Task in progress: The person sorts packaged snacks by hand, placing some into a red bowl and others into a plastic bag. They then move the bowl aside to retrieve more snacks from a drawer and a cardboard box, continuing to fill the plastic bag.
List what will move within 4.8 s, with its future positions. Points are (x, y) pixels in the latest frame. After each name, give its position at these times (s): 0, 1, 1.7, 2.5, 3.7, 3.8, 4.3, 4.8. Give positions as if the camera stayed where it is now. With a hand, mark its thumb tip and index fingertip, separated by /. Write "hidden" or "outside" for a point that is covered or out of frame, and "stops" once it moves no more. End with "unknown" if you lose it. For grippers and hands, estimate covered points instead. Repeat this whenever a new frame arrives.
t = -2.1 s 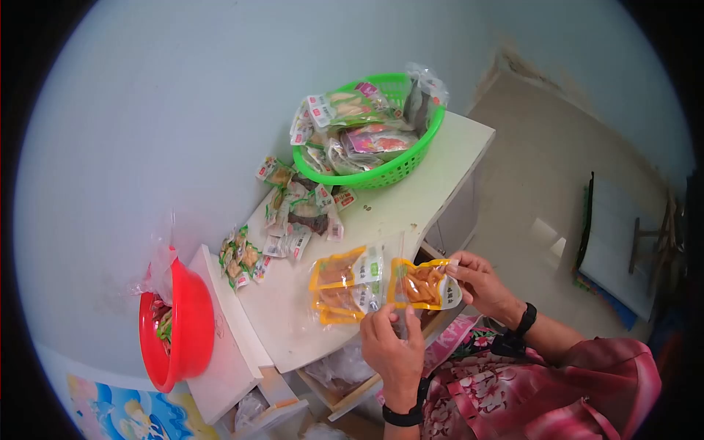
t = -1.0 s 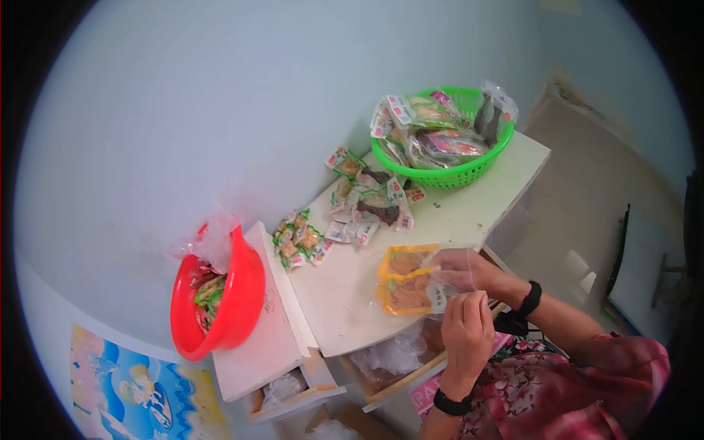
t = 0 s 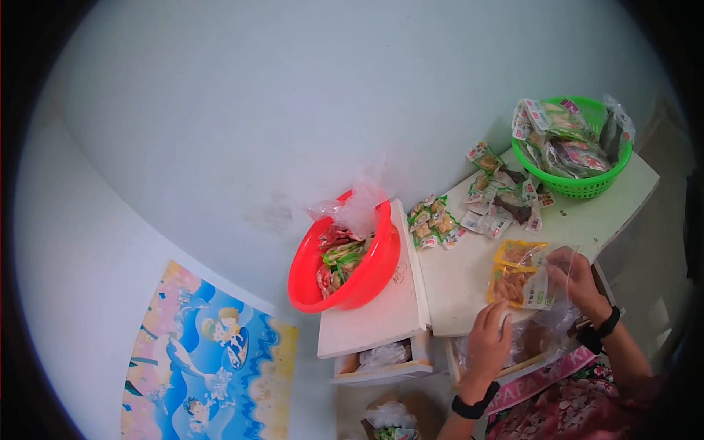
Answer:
red plastic bowl: (344, 253) (344, 255) (356, 294) (358, 287) stops
bunch of clear plastic bags: (354, 209) (354, 209) (354, 209) (354, 209) (314, 232) (307, 237) (290, 281) (271, 298)
left hand: (507, 316)/(505, 301) (347, 299)/(338, 287) (323, 359)/(322, 355) (356, 324)/(310, 245) (308, 237)/(304, 224) (297, 243)/(287, 229) (280, 290)/(272, 273) (276, 326)/(261, 309)

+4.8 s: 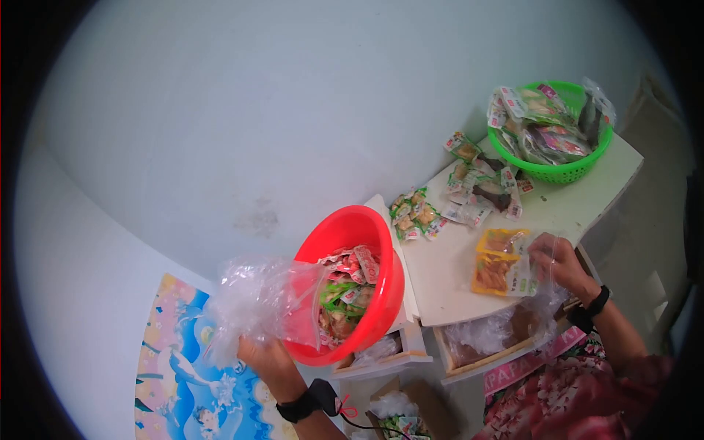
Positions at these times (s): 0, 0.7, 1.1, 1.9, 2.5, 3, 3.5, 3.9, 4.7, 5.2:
bunch of clear plastic bags: (262, 305) (480, 344) (482, 333) (469, 340) (475, 337) (483, 339) (487, 341) (473, 338) stops
left hand: (269, 330)/(254, 316) (489, 349)/(484, 341) (478, 343)/(476, 331) (484, 356)/(487, 338) (496, 356)/(493, 342) (495, 371)/(492, 352) (492, 365)/(485, 353) (379, 393)/(387, 372) (341, 335)/(363, 320) (337, 326)/(347, 299)

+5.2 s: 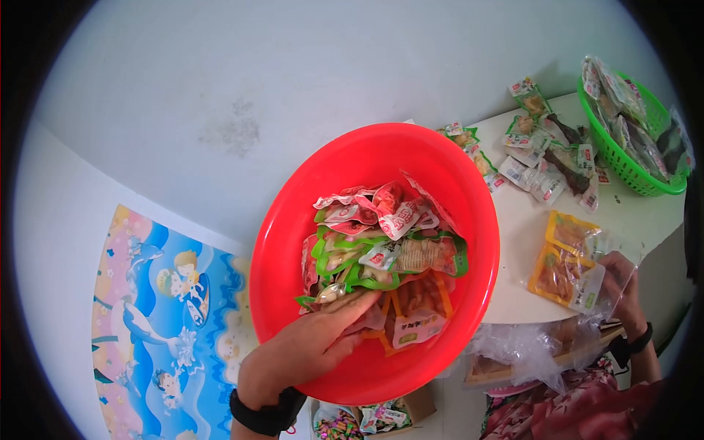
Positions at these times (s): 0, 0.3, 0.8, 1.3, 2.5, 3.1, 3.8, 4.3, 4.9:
clear zip bag of yellow snack packets: (574, 263) (574, 264) (575, 264) (582, 265) (628, 279) (616, 264) (616, 289) (614, 287) (607, 277)
yellow snack packet: (418, 311) (418, 311) (439, 314) (443, 329) (671, 306) (666, 301) (635, 275) hidden hidden
left hand: (355, 336)/(373, 287) (372, 348)/(402, 304) (404, 342)/(408, 325) (358, 331)/(343, 322) (623, 348)/(624, 341) (616, 296)/(616, 290) (636, 320)/(642, 313) (603, 308)/(603, 283) (592, 298)/(578, 268)
right hand: (601, 270)/(600, 271) (601, 274)/(600, 271) (602, 283)/(603, 277) (605, 283)/(605, 280) (652, 327)/(656, 298) (658, 315)/(653, 307) (629, 276)/(617, 277) (637, 278)/(633, 254) (644, 271)/(642, 266)

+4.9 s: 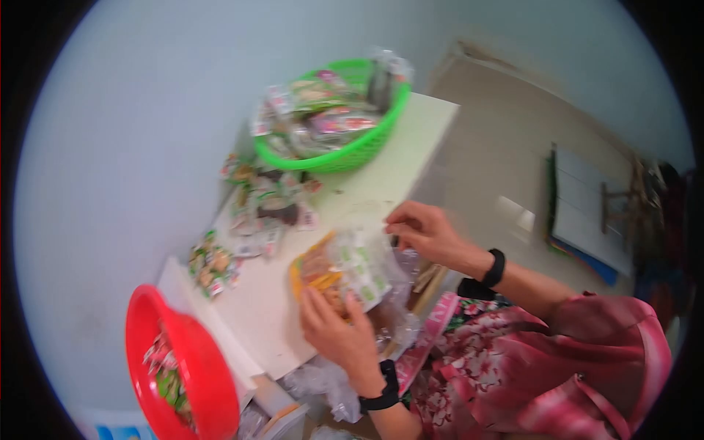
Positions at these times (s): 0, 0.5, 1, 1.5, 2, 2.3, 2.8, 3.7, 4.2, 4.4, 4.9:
clear zip bag of yellow snack packets: (344, 272) (357, 262) (357, 259) (349, 265) (342, 265) (335, 268) (296, 276) (323, 257) (309, 265) (304, 277) (300, 269)
left hand: (345, 298)/(306, 290) (356, 291)/(317, 281) (355, 284)/(318, 276) (341, 300)/(307, 287) (342, 300)/(307, 294) (345, 304)/(311, 303) (355, 317)/(312, 311) (343, 274)/(298, 272) (331, 286)/(299, 276) (332, 295)/(297, 281) (313, 294)/(292, 280)
right hand: (391, 228)/(389, 224) (504, 234)/(499, 233) (528, 317)/(525, 308) (570, 303)/(572, 298) (448, 278)/(438, 270) (370, 250)/(366, 212) (299, 241)/(287, 237) (327, 224)/(299, 194) (345, 278)/(310, 236) (340, 275)/(314, 257) (324, 274)/(313, 270)

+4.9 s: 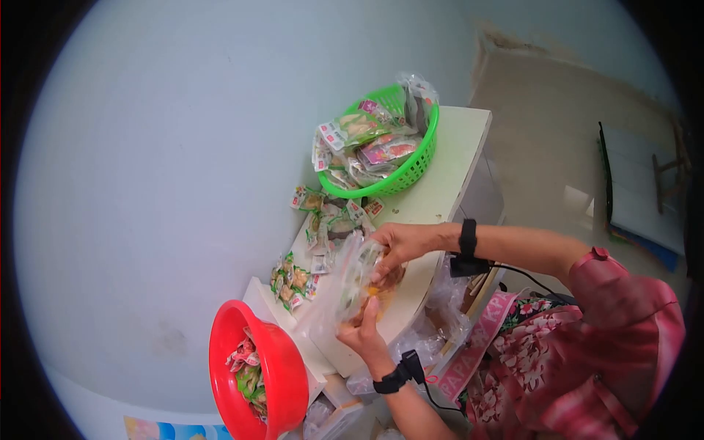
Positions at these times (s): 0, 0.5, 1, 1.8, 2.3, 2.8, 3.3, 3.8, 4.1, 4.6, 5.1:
clear zip bag of yellow snack packets: (361, 280) (357, 286) (354, 288) (355, 299) (359, 295) (368, 298) (383, 293) (356, 289) (319, 186) (357, 98) (377, 118)
left hand: (372, 300)/(355, 289) (348, 296)/(335, 289) (298, 309)/(300, 295) (310, 315)/(313, 303) (310, 315)/(320, 298) (316, 308)/(296, 296) (377, 303)/(348, 279) (330, 294)/(334, 295) (278, 206)/(286, 205) (325, 103)/(331, 107) (348, 121)/(328, 113)
right hand: (379, 283)/(371, 281) (359, 272)/(351, 270) (332, 253)/(332, 256) (323, 257)/(328, 256) (352, 276)/(348, 273) (359, 263)/(373, 267) (382, 267)/(390, 266) (399, 261)/(403, 261) (404, 263)/(405, 264) (413, 261)/(416, 261) (412, 259)/(415, 261)

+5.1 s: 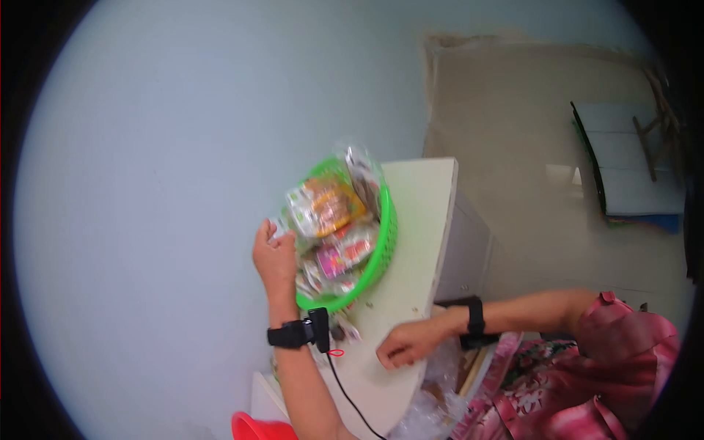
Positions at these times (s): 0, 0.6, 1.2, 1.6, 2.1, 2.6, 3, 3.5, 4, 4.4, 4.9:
large clear zip bag: hidden hidden outside outside outside (388, 437) (381, 432) (369, 429) (371, 408) stops
clear packet with dark snack: (329, 332) (329, 332) (329, 332) (329, 332) (329, 332) (329, 332) (329, 332) (329, 332) (329, 332) (321, 332) (355, 335)
left hand: (290, 231)/(267, 221) outside outside outside outside outside outside (363, 426)/(337, 421) (389, 399)/(356, 390) unknown
right hand: (393, 366)/(397, 366) (388, 371)/(390, 369) outside outside (382, 436)/(380, 430) (383, 405)/(396, 410) (386, 392)/(396, 392) (360, 386)/(354, 376) (345, 342)/(345, 340) (323, 344)/(317, 336) (359, 347)/(347, 345)

